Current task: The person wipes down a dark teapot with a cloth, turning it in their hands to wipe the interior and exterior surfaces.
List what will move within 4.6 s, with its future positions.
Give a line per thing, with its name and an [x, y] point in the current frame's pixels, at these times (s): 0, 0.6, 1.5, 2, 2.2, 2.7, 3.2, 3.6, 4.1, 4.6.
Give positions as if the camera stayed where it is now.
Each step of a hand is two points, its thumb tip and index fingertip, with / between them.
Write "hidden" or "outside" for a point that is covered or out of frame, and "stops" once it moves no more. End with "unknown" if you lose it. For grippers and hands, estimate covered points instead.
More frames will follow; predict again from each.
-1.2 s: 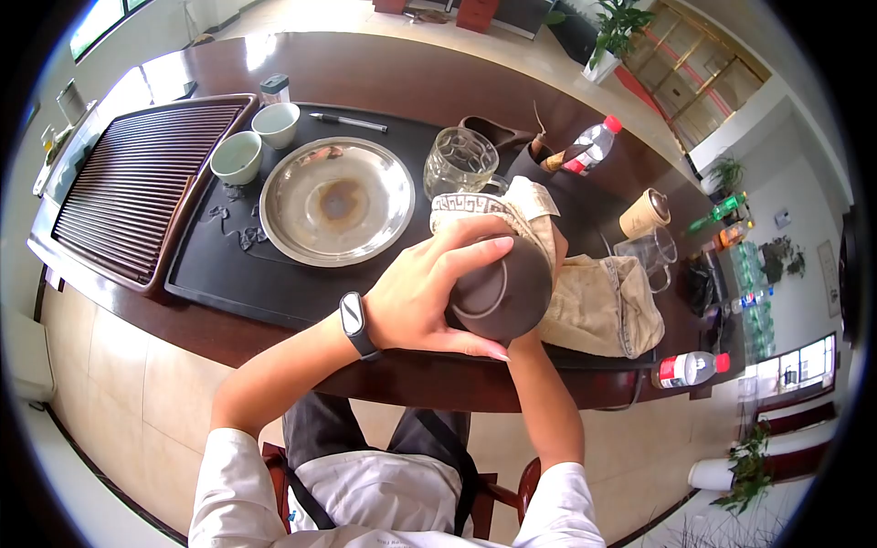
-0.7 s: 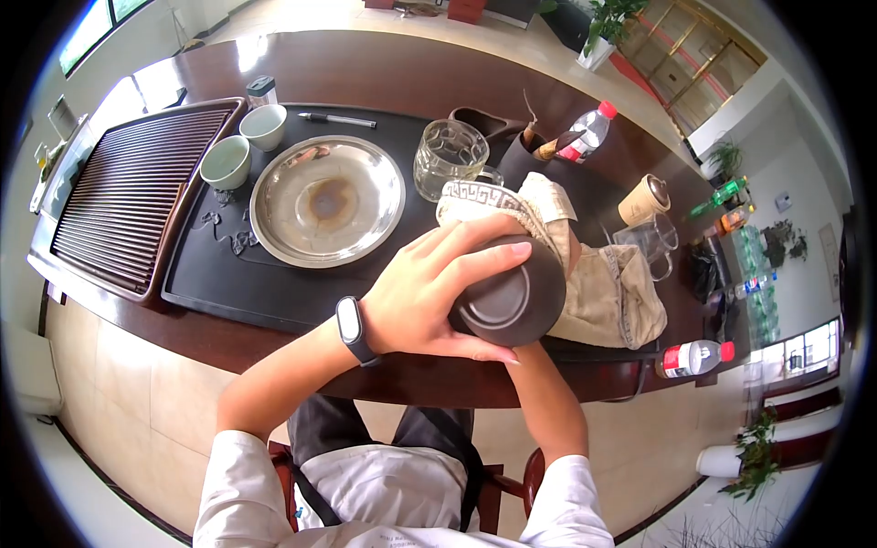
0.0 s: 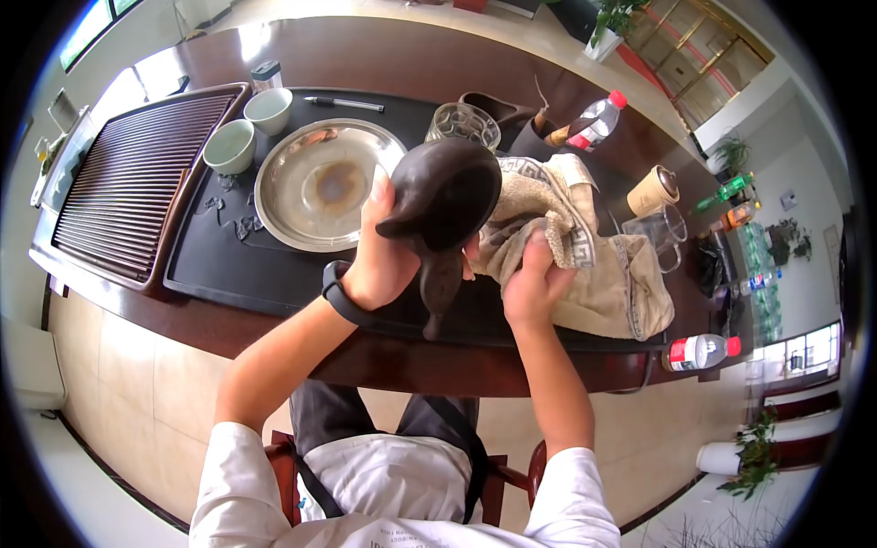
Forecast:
dark brown clay teapot: [444, 199] [458, 202] [497, 259] [493, 256] [492, 254] [453, 204] [456, 207] [488, 246] [504, 263] [493, 250]
beige cloth with patterned border: [540, 212] [541, 212] [563, 216] [554, 203] [542, 195] [544, 212] [526, 209] [529, 192] [536, 198] [520, 183]
left hand: [358, 163]/[477, 178] [387, 168]/[470, 173] [494, 334]/[489, 190] unknown
right hand: [540, 230]/[554, 198] [493, 234]/[551, 187] [490, 247]/[573, 208] [477, 245]/[563, 202] [482, 244]/[556, 185] [502, 221]/[560, 187] [465, 243]/[546, 175] [455, 251]/[532, 183] [467, 256]/[542, 195] [458, 249]/[524, 179]

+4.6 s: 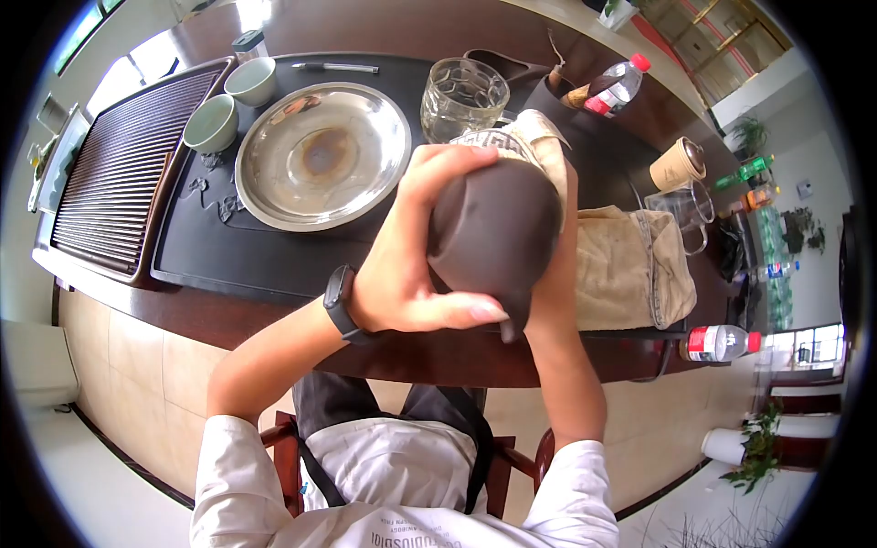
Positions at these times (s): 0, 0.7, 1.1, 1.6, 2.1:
dark brown clay teapot: [496, 233] [435, 171] [493, 222] [498, 228] [357, 110]
beige cloth with patterned border: [532, 147] [556, 180] [570, 183] [571, 182] [553, 201]
left hand: [494, 326]/[474, 152] [324, 138]/[447, 129] [489, 271]/[478, 142] [486, 283]/[478, 146] [285, 92]/[354, 51]
right hand: [455, 228]/[538, 142] [511, 200]/[554, 140] [493, 208]/[576, 154] [510, 209]/[568, 167] [617, 175]/[594, 152]

